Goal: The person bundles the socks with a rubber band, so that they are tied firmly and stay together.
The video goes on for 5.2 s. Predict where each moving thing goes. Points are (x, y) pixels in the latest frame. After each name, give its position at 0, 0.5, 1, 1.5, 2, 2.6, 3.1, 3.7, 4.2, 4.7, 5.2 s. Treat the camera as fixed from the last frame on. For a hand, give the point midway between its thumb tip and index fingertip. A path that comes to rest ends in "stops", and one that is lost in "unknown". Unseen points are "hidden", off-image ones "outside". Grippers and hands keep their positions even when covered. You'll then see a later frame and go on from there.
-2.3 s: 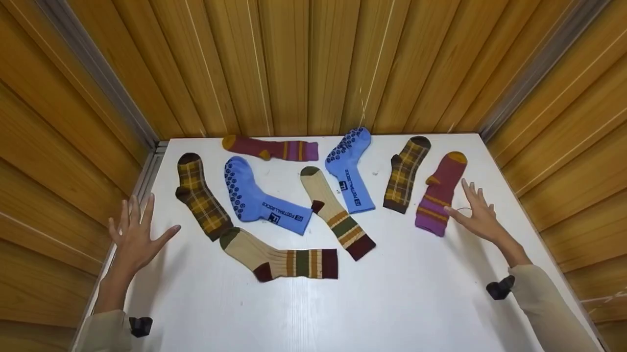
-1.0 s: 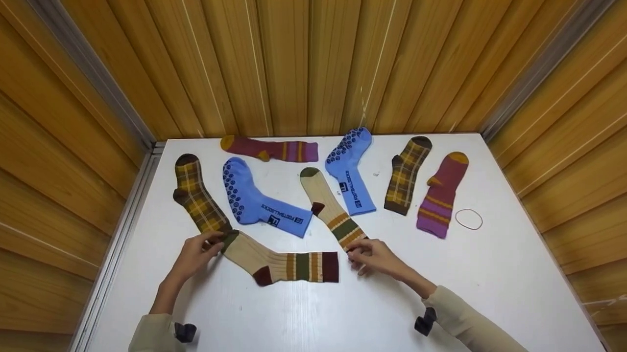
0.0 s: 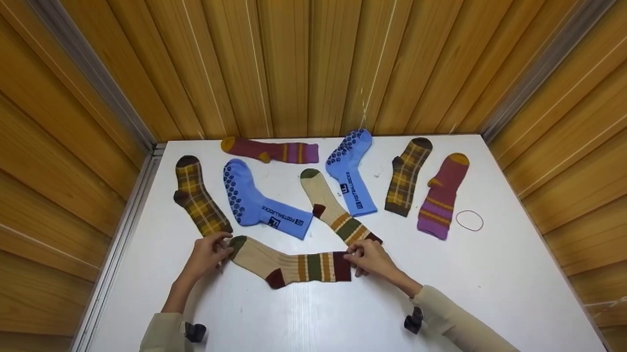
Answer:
beige sock with striped cuff: (289, 267) (306, 262) stops
beige sock with striped cuff: (335, 214) (340, 214) (340, 215) (340, 215) (339, 213) (339, 215) (339, 214) (336, 214) (333, 211) (327, 214) (313, 228)
left hand: (237, 247) (250, 248) (255, 229) (288, 196) (300, 189) (306, 186) (305, 186) (296, 187) (290, 185) (281, 188) (261, 205)
right hand: (351, 260) (366, 252) (374, 246) (394, 235) (393, 235) (393, 230) (392, 232) (393, 224) (393, 221) (390, 223) (376, 233)

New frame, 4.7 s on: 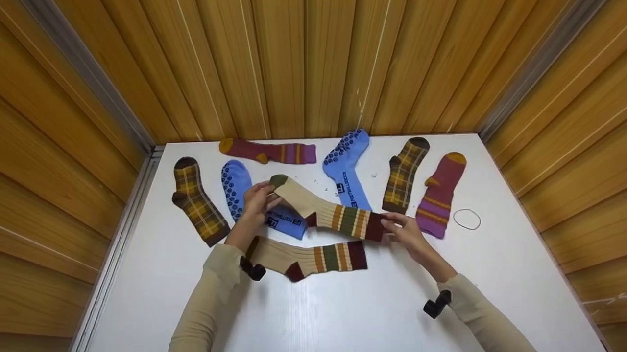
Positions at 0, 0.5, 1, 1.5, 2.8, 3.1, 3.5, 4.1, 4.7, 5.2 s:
beige sock with striped cuff: (324, 214) (309, 229) (299, 251) (300, 255) (298, 249) (297, 249) (300, 237) stops
blue grip sock: (240, 198) (240, 198) (240, 198) (240, 198) (240, 198) (240, 198) (240, 198) (240, 198) (240, 198) (260, 185)
left hand: (279, 188) (259, 206) (245, 234) (247, 244) (247, 248) (247, 246) (240, 227) (227, 186) (223, 173) (230, 171)
right hand: (387, 222) (372, 232) (365, 247) (364, 249) (366, 251) (365, 249) (361, 238) (329, 226) (310, 220) (311, 222)

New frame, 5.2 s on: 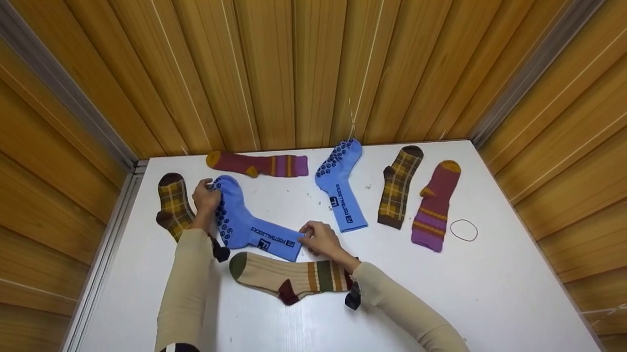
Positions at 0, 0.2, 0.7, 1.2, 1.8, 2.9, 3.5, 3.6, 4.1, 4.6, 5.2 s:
blue grip sock: (247, 228) (247, 228) (253, 222) (266, 218) (285, 232) (293, 261) (296, 265) (296, 267) (296, 273) stops
left hand: (218, 187) (220, 185) (216, 182) (219, 187) (230, 206) (240, 240) (237, 243) (237, 248) (238, 256) (236, 251) (236, 258)
right hand: (304, 240) (305, 241) (312, 227) (331, 218) (356, 223) (359, 249) (366, 251) (366, 255) (363, 262) (364, 263) (365, 267)

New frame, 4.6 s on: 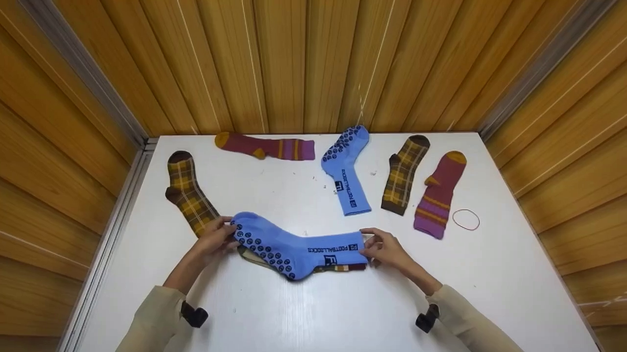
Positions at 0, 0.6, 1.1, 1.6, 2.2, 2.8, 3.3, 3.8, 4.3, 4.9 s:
blue grip sock: (342, 169) (342, 169) (342, 169) (342, 169) (344, 169) (339, 176) (344, 189) (350, 195) (351, 200) (349, 191)
left hand: (242, 228) (242, 235) (251, 200) (308, 161) (331, 164) (324, 175) (331, 191) (346, 165) (339, 159) (318, 153)
right hand: (366, 245) (367, 249) (378, 233) (378, 211) (372, 208) (370, 217) (386, 224) (395, 229) (398, 232) (400, 215)

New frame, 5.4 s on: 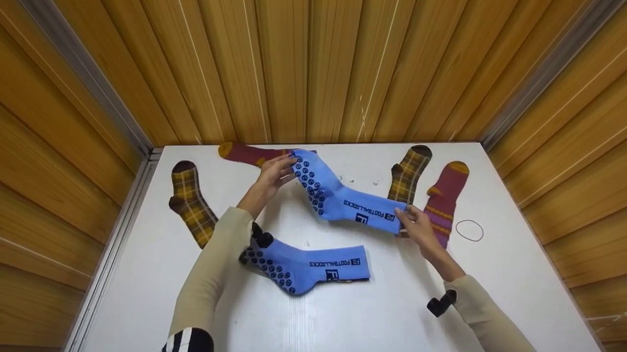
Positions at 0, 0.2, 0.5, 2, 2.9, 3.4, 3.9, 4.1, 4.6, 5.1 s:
blue grip sock: (340, 200) (332, 203) (324, 206) (303, 239) (300, 261) (300, 261) (302, 263) (304, 263) (315, 234) (313, 233)
left hand: (299, 161) (288, 164) (268, 167) (237, 213) (237, 234) (240, 243) (253, 244) (257, 240) (265, 212) (262, 205)
right hand: (400, 214) (396, 215) (390, 215) (374, 238) (370, 256) (368, 254) (365, 262) (366, 259) (375, 229) (377, 230)

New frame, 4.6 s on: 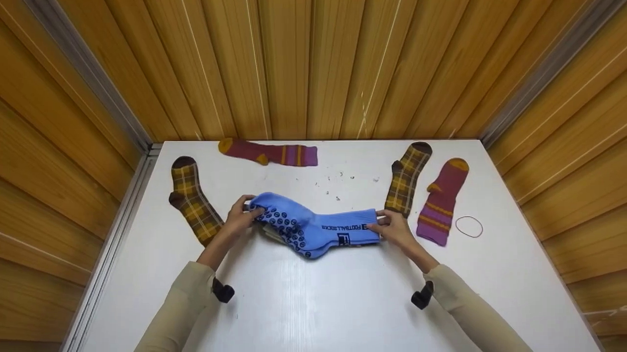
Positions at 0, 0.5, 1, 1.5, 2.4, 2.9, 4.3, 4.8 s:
left hand: (266, 208) (263, 201) (257, 199) (259, 206) (266, 204) (262, 210) (236, 156) (239, 160)
right hand: (376, 225) (377, 226) (382, 225) (380, 230) (379, 227) (379, 228) (323, 170) (321, 166)

